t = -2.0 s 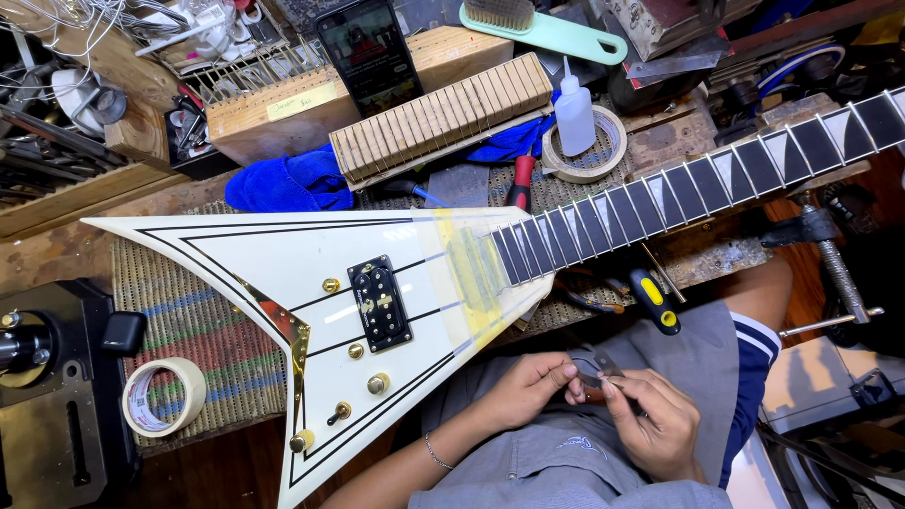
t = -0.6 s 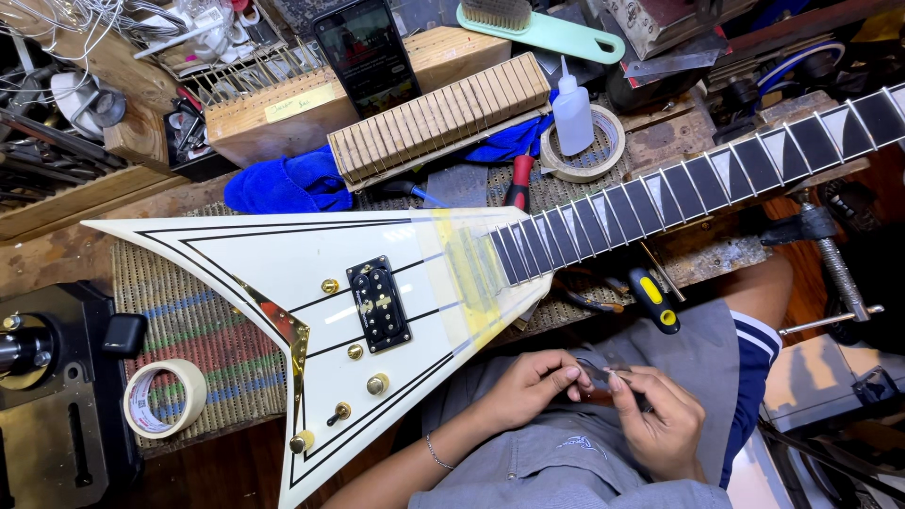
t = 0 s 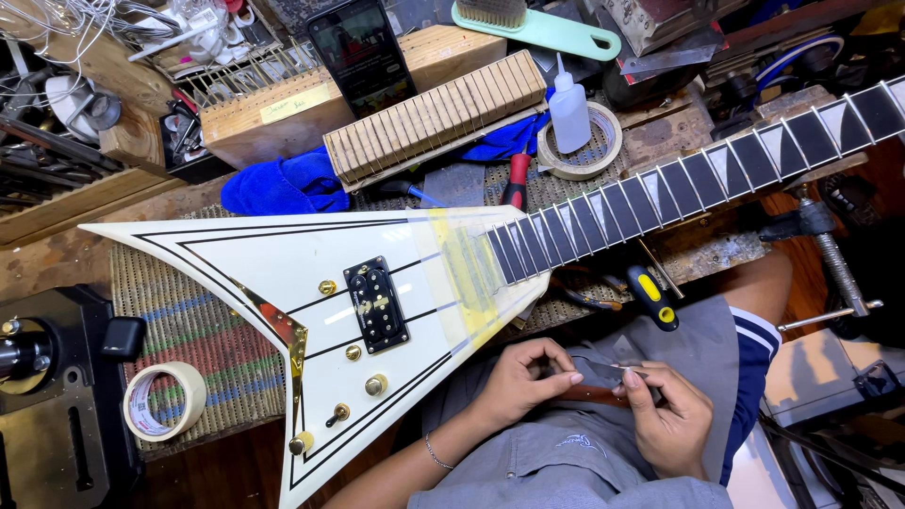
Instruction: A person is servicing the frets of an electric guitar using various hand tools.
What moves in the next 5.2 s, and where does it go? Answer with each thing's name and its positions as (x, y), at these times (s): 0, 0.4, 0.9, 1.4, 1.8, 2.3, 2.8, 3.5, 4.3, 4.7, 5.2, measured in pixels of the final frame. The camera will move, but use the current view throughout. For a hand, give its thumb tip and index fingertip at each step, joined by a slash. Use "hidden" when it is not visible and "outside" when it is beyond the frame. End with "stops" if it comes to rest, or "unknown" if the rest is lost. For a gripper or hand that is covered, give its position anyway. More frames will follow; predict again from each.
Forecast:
steel razor blade: (595, 373) (594, 374) (594, 373) (597, 375) (595, 382) (609, 377) (604, 369) (548, 352) (595, 363) stops
spare steel razor blade: (618, 366) (627, 367) (618, 365) (603, 353) (604, 362) (628, 355) (620, 340) (748, 239) (688, 50) (690, 48) hidden
left hand: (579, 377)/(571, 375) (573, 366)/(570, 374) (575, 365)/(578, 363) (576, 371)/(579, 367) (575, 367)/(578, 362) (587, 369)/(587, 360) (591, 365)/(586, 366) (577, 351)/(570, 360) (584, 356)/(573, 366) stops
right hand: (629, 371)/(621, 388) (619, 376)/(614, 386) (618, 375)/(612, 385) (622, 365)/(617, 391) (620, 376)/(609, 395) (646, 371)/(639, 392) (626, 368)/(610, 360) (754, 262)/(777, 231) (707, 50)/(704, 40) (710, 48)/(701, 38) (724, 61)/(701, 42)

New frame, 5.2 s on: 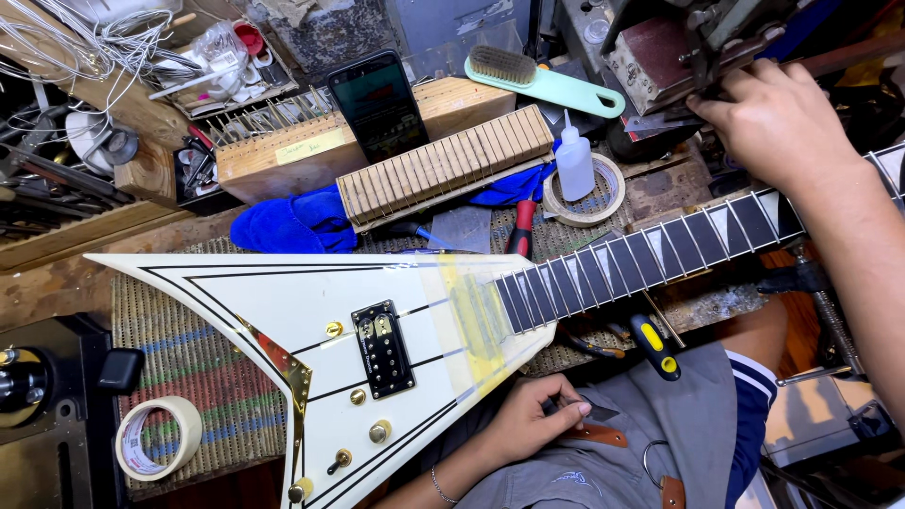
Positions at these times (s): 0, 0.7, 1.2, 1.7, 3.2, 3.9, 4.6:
steel razor blade: (600, 411) (605, 421) (611, 425) (623, 464) (611, 452) (596, 457) (601, 467)
left hand: (588, 407)/(579, 414) (586, 406)/(585, 425) (590, 425)/(601, 418) (605, 482)/(614, 472) (611, 465)/(601, 452) (608, 483)/(599, 454) (609, 496)/(618, 456)
right hand: (720, 123)/(697, 104) (708, 129)/(694, 116) (754, 316)/(746, 296) (635, 431)/(618, 469) (626, 457)/(623, 476) (610, 461)/(607, 479) (613, 468)/(613, 484)

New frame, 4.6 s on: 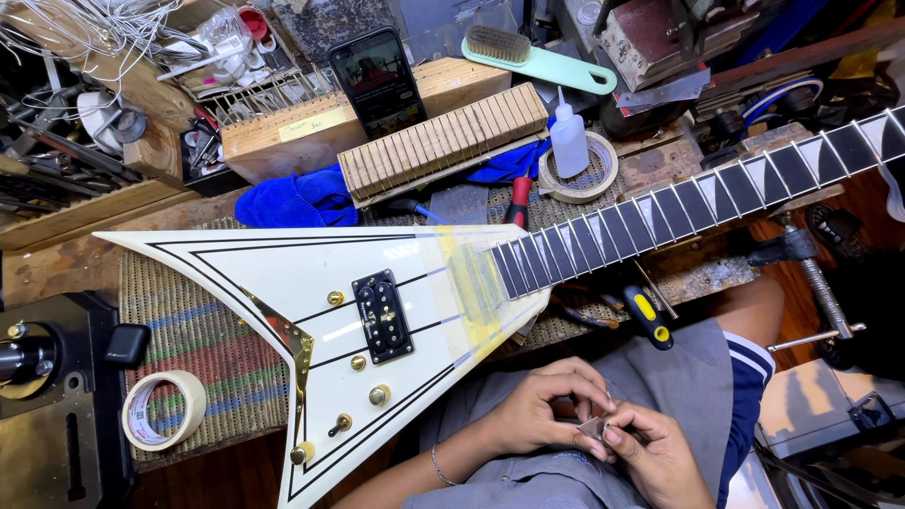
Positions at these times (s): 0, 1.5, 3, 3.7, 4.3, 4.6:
steel razor blade: (593, 427) (589, 441) (647, 392) (648, 371) stops
left hand: (599, 450)/(608, 412) (588, 448)/(602, 428) (553, 395)/(554, 393) (557, 156)/(549, 120) (571, 158)/(570, 130) (578, 167)/(571, 134)
right hand: (605, 429)/(605, 446) (605, 444)/(608, 463) (657, 394)/(654, 404) (657, 374)/(655, 378) stops

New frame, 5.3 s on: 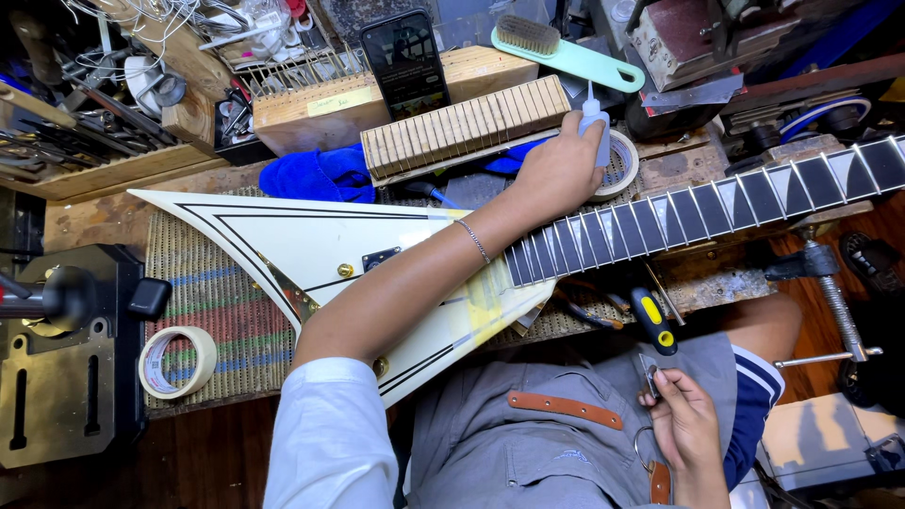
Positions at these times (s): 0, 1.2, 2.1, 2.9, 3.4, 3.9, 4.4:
small plastic glue bottle: (594, 133) (607, 131) (623, 108) (538, 415) (556, 454) (557, 422) (548, 389)
steel razor blade: (648, 373) (647, 373) (645, 372) (644, 366) (653, 367) (685, 396) (704, 413)
left hand: (603, 172)/(600, 122) (606, 157)/(621, 145) (616, 135)/(643, 119) (543, 432)/(545, 384) (565, 476)/(580, 433) (561, 443)/(573, 407) (556, 405)/(562, 364)
right hand: (658, 377)/(654, 381) (658, 376)/(654, 380) (657, 376)/(654, 380) (653, 372)/(653, 371) (661, 371)/(658, 374) (688, 410)/(682, 412) (708, 416)/(697, 422)

